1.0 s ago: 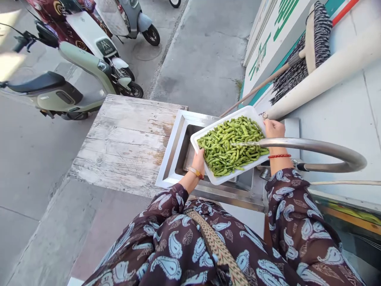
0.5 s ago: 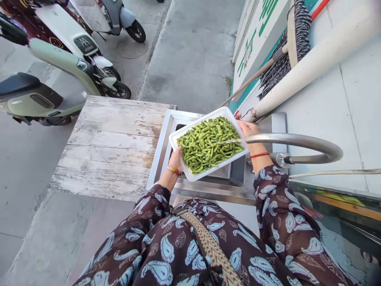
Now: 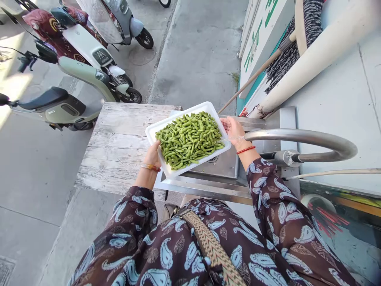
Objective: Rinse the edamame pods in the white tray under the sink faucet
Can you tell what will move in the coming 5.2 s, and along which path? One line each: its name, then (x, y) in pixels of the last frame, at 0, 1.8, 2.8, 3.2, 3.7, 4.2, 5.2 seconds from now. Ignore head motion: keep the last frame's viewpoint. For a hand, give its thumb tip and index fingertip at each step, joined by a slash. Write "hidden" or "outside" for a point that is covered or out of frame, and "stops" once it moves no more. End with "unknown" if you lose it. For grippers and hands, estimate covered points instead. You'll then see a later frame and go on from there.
white tray of edamame pods: (188, 140) (194, 175) (210, 167) (207, 162) (214, 176) (207, 169) (198, 142)
left hand: (163, 139)/(164, 135) (175, 191)/(175, 178) (178, 157)/(185, 152) (191, 162)/(192, 152) (196, 171)/(200, 158) (184, 174)/(189, 160) (189, 157)/(186, 145)
right hand: (228, 115)/(221, 120) (223, 171)/(220, 169) (231, 175)/(231, 166) (223, 144)/(220, 144) (232, 161)/(228, 160) (223, 151)/(218, 149) (227, 155)/(228, 148)

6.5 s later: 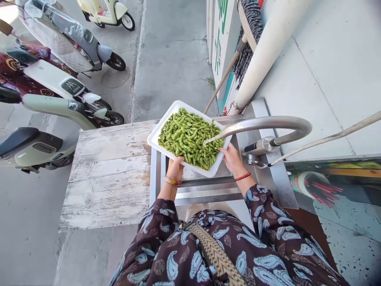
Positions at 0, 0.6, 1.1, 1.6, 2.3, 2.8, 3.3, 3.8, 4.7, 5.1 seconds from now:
white tray of edamame pods: (189, 139) (187, 162) (183, 174) (178, 181) (179, 185) (179, 186) (178, 185) (179, 184) (180, 185) (185, 180)
chrome faucet handle: (252, 160) (252, 160) (252, 160) (250, 162) (246, 168) (250, 162) stops
left hand: (184, 157)/(178, 145) (182, 178)/(179, 167) (175, 191)/(172, 179) (171, 199)/(169, 185) (169, 203)/(167, 188) (170, 203)/(168, 189) (170, 202)/(168, 189) (170, 202)/(168, 189) (170, 203)/(168, 189) (174, 196)/(173, 185)
right hand: (220, 149)/(220, 140) (241, 163)/(235, 161) (234, 165)/(235, 153) (248, 165)/(242, 161) (233, 171)/(230, 161) (249, 164)/(240, 159) (250, 161)/(241, 158) (249, 165)/(239, 161) (230, 158)/(223, 155) (204, 140)/(200, 140)

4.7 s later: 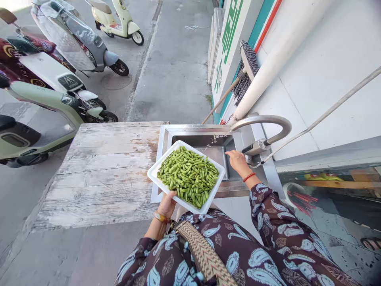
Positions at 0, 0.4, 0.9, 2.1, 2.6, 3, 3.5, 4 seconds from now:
white tray of edamame pods: (186, 176) (191, 173) (195, 170) (193, 172) stops
left hand: (178, 191)/(174, 181) (182, 185)/(179, 177) (186, 182)/(182, 174) (185, 185)/(181, 177) stops
right hand: (231, 156)/(225, 154) (214, 136)/(210, 136) (214, 137)/(209, 136) (234, 162)/(228, 158) (235, 160)/(231, 161) (234, 159)/(230, 159) (237, 159)/(232, 158) (237, 159)/(232, 158)

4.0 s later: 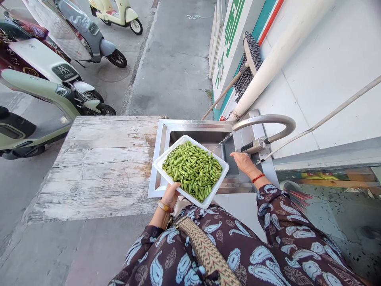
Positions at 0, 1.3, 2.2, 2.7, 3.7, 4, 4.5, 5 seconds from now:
white tray of edamame pods: (191, 171) (191, 171) (180, 175) (172, 171) (173, 174) (172, 173) (171, 173) (168, 172)
left hand: (182, 183)/(179, 174) (182, 184)/(180, 175) (169, 191)/(166, 180) (160, 184)/(158, 173) (158, 179)/(158, 170) (159, 178)/(158, 170) (159, 176)/(157, 169) (156, 171)/(153, 165)
right hand: (236, 157)/(231, 156) (236, 156)/(232, 156) (188, 163)/(186, 147) (176, 163)/(175, 148) (175, 157)/(174, 146) (174, 157)/(172, 147) (170, 155)/(171, 143) (168, 151)/(169, 142)

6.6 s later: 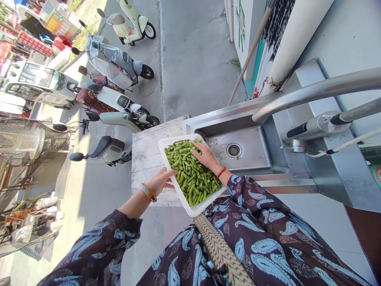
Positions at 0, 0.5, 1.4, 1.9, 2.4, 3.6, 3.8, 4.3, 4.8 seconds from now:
white tray of edamame pods: (193, 174) (194, 173) (195, 172) (196, 172) (197, 171) (187, 177) (186, 176) (178, 183) (174, 181)
left hand: (181, 172)/(180, 167) (182, 171)/(180, 165) (186, 168)/(182, 165) (188, 167)/(183, 165) (191, 165)/(185, 163) (173, 182)/(176, 174) (173, 188)/(177, 179) (171, 198)/(173, 189) (163, 198)/(163, 193)
right hand: (191, 151)/(191, 142) (193, 149)/(192, 141) (195, 148)/(193, 140) (196, 147)/(194, 140) (197, 146)/(195, 139) (174, 166)/(176, 152) (168, 174)/(168, 160) (168, 173)/(169, 169) (182, 174)/(186, 168)

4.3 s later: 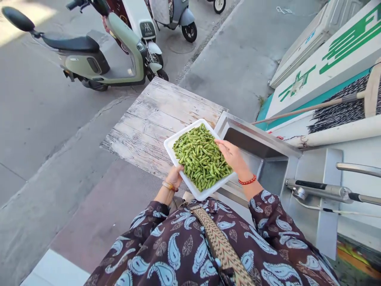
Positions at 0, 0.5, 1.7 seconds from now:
white tray of edamame pods: (201, 159) (192, 155) (166, 136)
left hand: (185, 169)/(185, 162) (176, 163)/(173, 158) (158, 159)/(156, 159)
right hand: (222, 147)/(216, 142) (214, 154)/(215, 151) (244, 148)/(241, 147)

